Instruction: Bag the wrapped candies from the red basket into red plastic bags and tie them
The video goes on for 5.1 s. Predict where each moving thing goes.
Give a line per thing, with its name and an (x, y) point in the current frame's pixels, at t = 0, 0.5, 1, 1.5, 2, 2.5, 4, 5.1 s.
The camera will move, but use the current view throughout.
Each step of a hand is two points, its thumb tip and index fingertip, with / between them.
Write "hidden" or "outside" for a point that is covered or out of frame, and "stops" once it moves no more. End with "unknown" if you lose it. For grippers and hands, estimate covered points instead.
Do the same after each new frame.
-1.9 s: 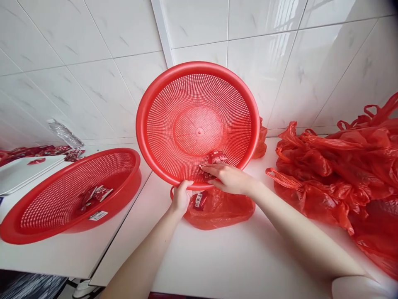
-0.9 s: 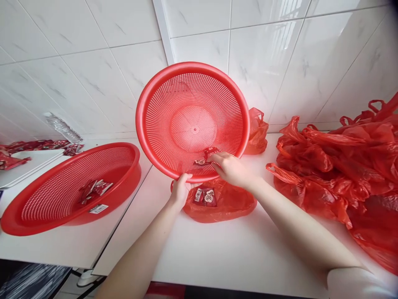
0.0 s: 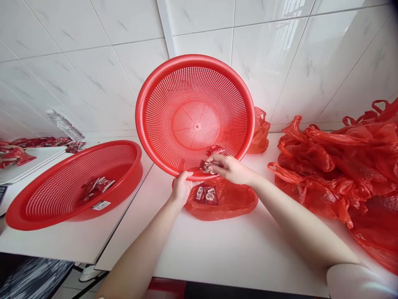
red perforated plastic basket: (195, 119) (192, 117) (213, 118) (201, 124) (201, 128) (201, 129) (203, 135) (207, 133)
dark red wrapped candy: (208, 167) (222, 190) stops
red candy packet with white lettering: (216, 152) (216, 152) (222, 159) (228, 149) (224, 149) (227, 144) (227, 202) (227, 202)
small red wrapped candy: hidden hidden hidden (213, 163) (213, 163) (213, 163) (210, 174) (238, 212)
left hand: (194, 172)/(196, 169) (193, 171)/(194, 172) (199, 176)/(202, 175) (195, 173)/(196, 174) (195, 172)/(196, 174) (196, 173)/(197, 174) (197, 173)/(197, 173) (198, 175)/(200, 173)
right hand: (210, 169)/(205, 168) (228, 169)/(233, 175) (221, 163)/(216, 150) (222, 145)/(219, 143) (223, 140)/(224, 143) (220, 146)/(222, 143) (213, 184)/(204, 177) (208, 186)/(202, 175)

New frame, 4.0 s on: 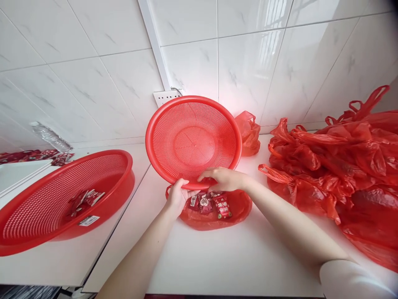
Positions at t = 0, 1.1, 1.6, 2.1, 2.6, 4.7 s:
red perforated plastic basket: (193, 143) (196, 141) (198, 135) (178, 132) (187, 103) (34, 211)
small red wrapped candy: (204, 180) (233, 217) (233, 217) (233, 217) (233, 217) hidden
left hand: (190, 180)/(190, 180) (192, 182)/(194, 179) (191, 182)/(191, 182) (181, 176)/(179, 177) (151, 177)/(145, 165) (169, 178)/(167, 190)
right hand: (206, 190)/(198, 184) (202, 193)/(196, 182) (202, 186)/(195, 179) (215, 173)/(204, 170) (227, 146)/(234, 137) (173, 209)/(172, 210)

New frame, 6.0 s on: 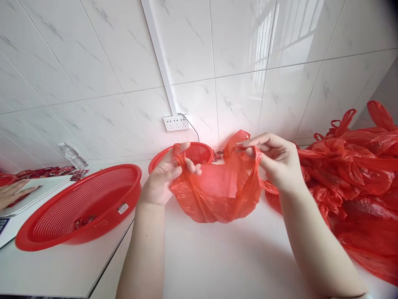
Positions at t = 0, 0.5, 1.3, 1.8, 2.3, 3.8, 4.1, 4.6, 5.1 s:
red plastic bag: (216, 189) (213, 220) (215, 203) (211, 207) (204, 196) (215, 206) (219, 210) (220, 201) (213, 187)
left hand: (184, 169)/(191, 152) (218, 184)/(211, 197) (209, 161)/(219, 177) (203, 156)/(220, 158) (190, 152)/(204, 149) (206, 162)/(216, 178) (200, 161)/(198, 182) (199, 168)/(196, 184) (169, 165)/(161, 183)
right hand: (246, 153)/(244, 152) (217, 182)/(196, 169) (221, 173)/(210, 161) (229, 154)/(231, 144) (224, 177)/(215, 158) (224, 164)/(224, 156) (237, 156)/(230, 149) (237, 149)/(236, 150) (258, 136)/(256, 138)

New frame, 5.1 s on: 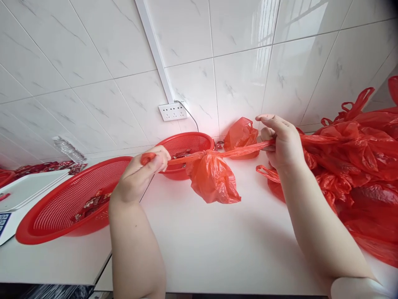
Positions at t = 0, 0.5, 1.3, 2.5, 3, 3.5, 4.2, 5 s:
red plastic bag: (213, 177) (222, 182) (225, 190) outside outside outside outside outside
red plastic bag: (241, 138) (241, 138) (241, 138) (241, 138) (241, 138) (241, 138) (241, 137) (212, 207)
left hand: (163, 154)/(155, 173) (185, 158)/(184, 171) (196, 162)/(193, 163) unknown
right hand: (264, 119)/(260, 121) (259, 123)/(256, 128) (217, 181)/(216, 179) outside outside outside (238, 152)/(238, 155) (250, 160)/(246, 158)

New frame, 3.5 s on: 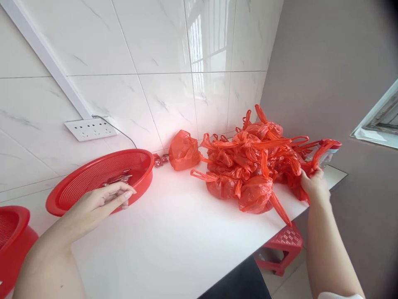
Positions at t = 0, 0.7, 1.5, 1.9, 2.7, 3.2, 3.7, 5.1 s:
red plastic bag: (300, 179) (287, 180) (287, 180) (287, 180) (287, 180) hidden hidden hidden
red plastic bag: (184, 151) (181, 153) (141, 243) (136, 257) (109, 271) (110, 255) (142, 252) (132, 235)
left hand: (130, 194)/(131, 196) (122, 198)/(123, 205) (128, 203)/(134, 209) (163, 219)/(156, 234) (123, 229)/(128, 232) (40, 267)/(45, 280) outside (132, 256)/(136, 246)
right hand: (299, 169)/(307, 165) (178, 169)/(180, 171) (181, 178)/(181, 176) (181, 179)/(181, 176) (153, 244)/(146, 248) (141, 240)/(144, 246) (170, 238)/(169, 246) unknown

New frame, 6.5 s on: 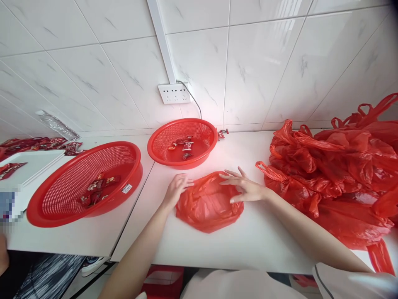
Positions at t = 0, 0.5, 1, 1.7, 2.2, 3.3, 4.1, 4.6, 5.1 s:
red perforated plastic basket: (183, 143) (180, 140) (189, 128) (192, 129) (188, 129) (203, 130) (300, 63) (331, 63) (357, 40)
bundle of red plastic bags: hidden hidden hidden hidden hidden hidden (195, 129) (205, 130) (224, 126)
red candy packet with white ends: hidden (184, 139) (184, 139) (209, 167) (214, 159) (215, 193) stops
left hand: (187, 178)/(188, 175) (181, 166)/(185, 162) (189, 171)/(193, 167) (192, 172)/(196, 171) (189, 171)/(192, 169) (196, 174)/(200, 175) (195, 135)/(179, 122) (203, 139)/(189, 131) (225, 123)/(221, 117)
right hand: (231, 201)/(220, 183) (220, 159)/(214, 157) (213, 172)/(212, 172) (212, 174)/(204, 166) (214, 158)/(213, 162) (218, 175)/(214, 171) (332, 128)/(334, 121) (338, 123)/(347, 117) (361, 122)/(368, 115)

